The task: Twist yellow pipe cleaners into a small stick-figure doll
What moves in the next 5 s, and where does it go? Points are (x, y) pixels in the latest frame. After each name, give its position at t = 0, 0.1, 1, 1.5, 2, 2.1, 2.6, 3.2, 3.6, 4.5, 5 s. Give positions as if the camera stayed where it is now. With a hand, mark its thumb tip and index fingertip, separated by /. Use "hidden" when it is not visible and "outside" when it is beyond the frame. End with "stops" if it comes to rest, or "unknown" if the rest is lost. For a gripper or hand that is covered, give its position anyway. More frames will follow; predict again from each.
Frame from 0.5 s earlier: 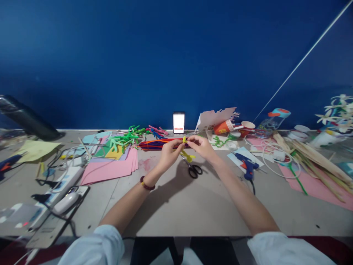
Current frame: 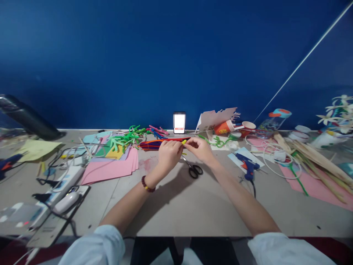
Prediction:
yellow pipe cleaner stick figure: (184, 144) (184, 144) (192, 154) (186, 155) (186, 155) (186, 155) (185, 150) (180, 157) (184, 156) stops
left hand: (182, 146)/(182, 151) (182, 146)/(181, 152) (188, 145)/(187, 145) (186, 145)/(182, 146) (186, 144)/(186, 145) (187, 144)/(188, 145) (183, 145)/(184, 147) (187, 144)/(187, 147) (188, 145)/(187, 149) stops

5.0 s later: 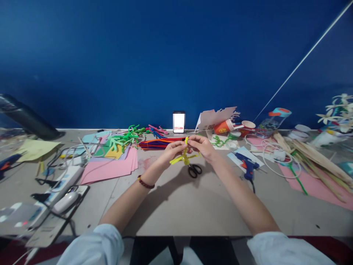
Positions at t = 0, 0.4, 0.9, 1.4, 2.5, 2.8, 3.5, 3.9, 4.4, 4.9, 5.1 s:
yellow pipe cleaner stick figure: (184, 155) (186, 150) (185, 153) (185, 153) (189, 162) (190, 168) (184, 154) (183, 160) (179, 164) (181, 155) (185, 154)
left hand: (189, 145)/(188, 148) (187, 146)/(186, 150) (185, 146)/(183, 152) (185, 146)/(184, 152) (190, 150)/(190, 156) (190, 154)/(190, 161) (186, 146)/(187, 149) (188, 144)/(187, 151) (187, 149)/(185, 158) (175, 134)/(183, 142) (181, 140)/(182, 140)
right hand: (188, 142)/(188, 143) (185, 142)/(186, 142) (184, 143)/(185, 143) (185, 143)/(185, 142) (188, 147)/(184, 145) (188, 149)/(187, 149) (184, 142)/(186, 144) (187, 141)/(186, 142) (187, 146)/(185, 145) (187, 142)/(187, 142) (187, 142)/(188, 141)

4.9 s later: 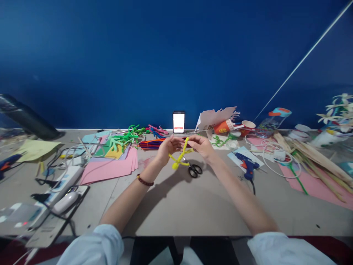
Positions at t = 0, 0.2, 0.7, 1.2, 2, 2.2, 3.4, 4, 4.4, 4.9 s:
yellow pipe cleaner stick figure: (181, 155) (185, 154) (184, 152) (184, 160) (182, 153) (181, 153) (188, 152) (187, 163) (192, 163) (183, 155)
left hand: (175, 134)/(183, 141) (181, 140)/(182, 140) (187, 145)/(187, 149) (188, 150)/(187, 157) (189, 146)/(186, 145) (188, 144)/(187, 145) (191, 150)/(186, 152) (190, 151)/(189, 157) (193, 152)/(192, 158) (189, 146)/(188, 147)
right hand: (187, 142)/(187, 142) (187, 142)/(188, 141) (186, 141)/(185, 141) (187, 145)/(185, 143) (186, 141)/(186, 141) (186, 141)/(186, 141) (186, 143)/(186, 145) (187, 145)/(187, 147) (188, 145)/(190, 148) (186, 142)/(187, 144)

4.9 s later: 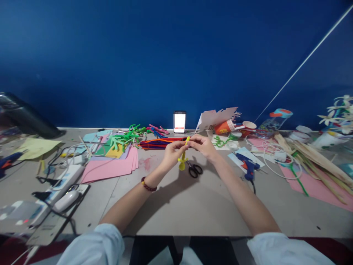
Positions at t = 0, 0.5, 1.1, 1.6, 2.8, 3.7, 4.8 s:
yellow pipe cleaner stick figure: (184, 155) (182, 163) (183, 154) (184, 152) (187, 159) (189, 156) (189, 149)
left hand: (190, 146)/(188, 147) (190, 151)/(190, 157) (183, 140)/(188, 145) (188, 145)/(186, 145) (191, 152)/(191, 156) (193, 153)/(192, 155) (188, 147)/(189, 147)
right hand: (187, 142)/(188, 144) (191, 149)/(188, 151) (189, 141)/(190, 143) (186, 141)/(188, 143) (189, 146)/(191, 150) (192, 150)/(190, 151) (187, 141)/(190, 144)

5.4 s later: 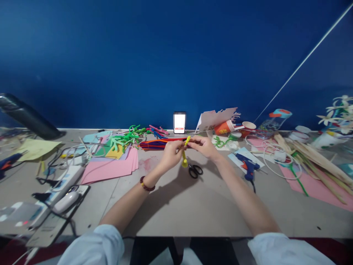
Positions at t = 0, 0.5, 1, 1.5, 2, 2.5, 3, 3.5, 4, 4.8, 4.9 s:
yellow pipe cleaner stick figure: (185, 153) (186, 161) (184, 155) (182, 163) (184, 158) (185, 158) (183, 162) (184, 150) (184, 144) (186, 157) (185, 155)
left hand: (186, 147)/(187, 150) (190, 151)/(191, 157) (190, 146)/(189, 148) (189, 153)/(190, 159) (191, 149)/(189, 150) (190, 149)/(189, 150) (188, 154)/(190, 159) (177, 138)/(178, 139) (183, 146)/(185, 149) (189, 150)/(187, 158) (189, 149)/(189, 155)
right hand: (188, 144)/(185, 143) (189, 145)/(189, 149) (187, 141)/(188, 143) (188, 147)/(185, 148) (186, 144)/(188, 147) (188, 144)/(187, 145) (188, 149)/(188, 152) (189, 140)/(188, 140) (186, 143)/(184, 143) (189, 146)/(188, 149) (188, 145)/(188, 147)

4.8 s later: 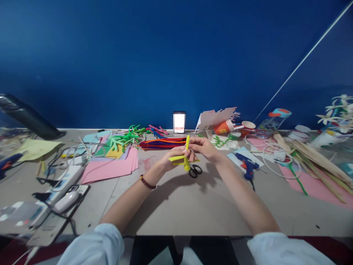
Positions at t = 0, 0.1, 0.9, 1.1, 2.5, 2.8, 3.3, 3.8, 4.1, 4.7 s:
left hand: (188, 149)/(187, 157) (189, 148)/(189, 155) (191, 149)/(191, 155) (191, 150)/(191, 156) (194, 154)/(191, 159) (194, 153)/(191, 159) (194, 152)/(191, 159) (195, 152)/(192, 160) (193, 150)/(191, 157) (190, 148)/(192, 153)

